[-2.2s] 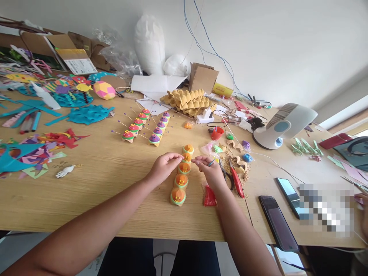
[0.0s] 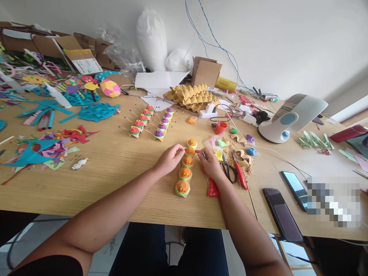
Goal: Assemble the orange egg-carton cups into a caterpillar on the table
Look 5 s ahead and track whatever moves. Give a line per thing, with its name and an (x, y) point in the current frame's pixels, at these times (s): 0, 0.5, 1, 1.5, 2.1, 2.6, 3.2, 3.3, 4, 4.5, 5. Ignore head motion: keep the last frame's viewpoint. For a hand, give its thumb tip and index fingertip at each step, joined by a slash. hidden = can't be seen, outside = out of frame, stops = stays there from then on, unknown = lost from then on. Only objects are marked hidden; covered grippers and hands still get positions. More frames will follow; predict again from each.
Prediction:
orange egg-carton caterpillar: (187, 167) (184, 175) stops
small blue craft tool: (204, 155) (207, 156) (208, 155) (209, 155) (208, 156) (207, 156) (202, 157) (200, 158) (197, 160) (197, 159) (207, 155)
left hand: (185, 151)/(184, 153) (184, 154)/(185, 154) (186, 159)/(183, 160) (188, 159)/(184, 160) (186, 160)/(183, 160) (186, 156)/(183, 158) (184, 154)/(185, 153) (184, 153)/(186, 150) (186, 156)/(191, 154) (186, 157)/(191, 154) (183, 156)/(186, 153)
right hand: (197, 153)/(198, 155) (197, 155)/(196, 156) (196, 155)/(198, 155) (197, 154)/(197, 156) (196, 154)/(196, 156) (196, 153)/(196, 156) (192, 157)/(196, 161) (192, 158)/(195, 161) (188, 161)/(193, 163) (188, 160)/(194, 164) (201, 150)/(200, 158)

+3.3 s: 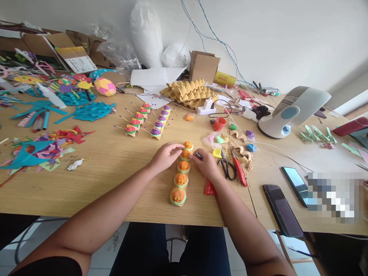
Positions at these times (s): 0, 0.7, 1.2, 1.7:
small blue craft tool: (198, 156) (195, 158) (195, 157) (205, 152)
right hand: (189, 156)/(193, 159) (186, 159)/(191, 160) (186, 158)/(192, 161) (199, 148)/(198, 156)

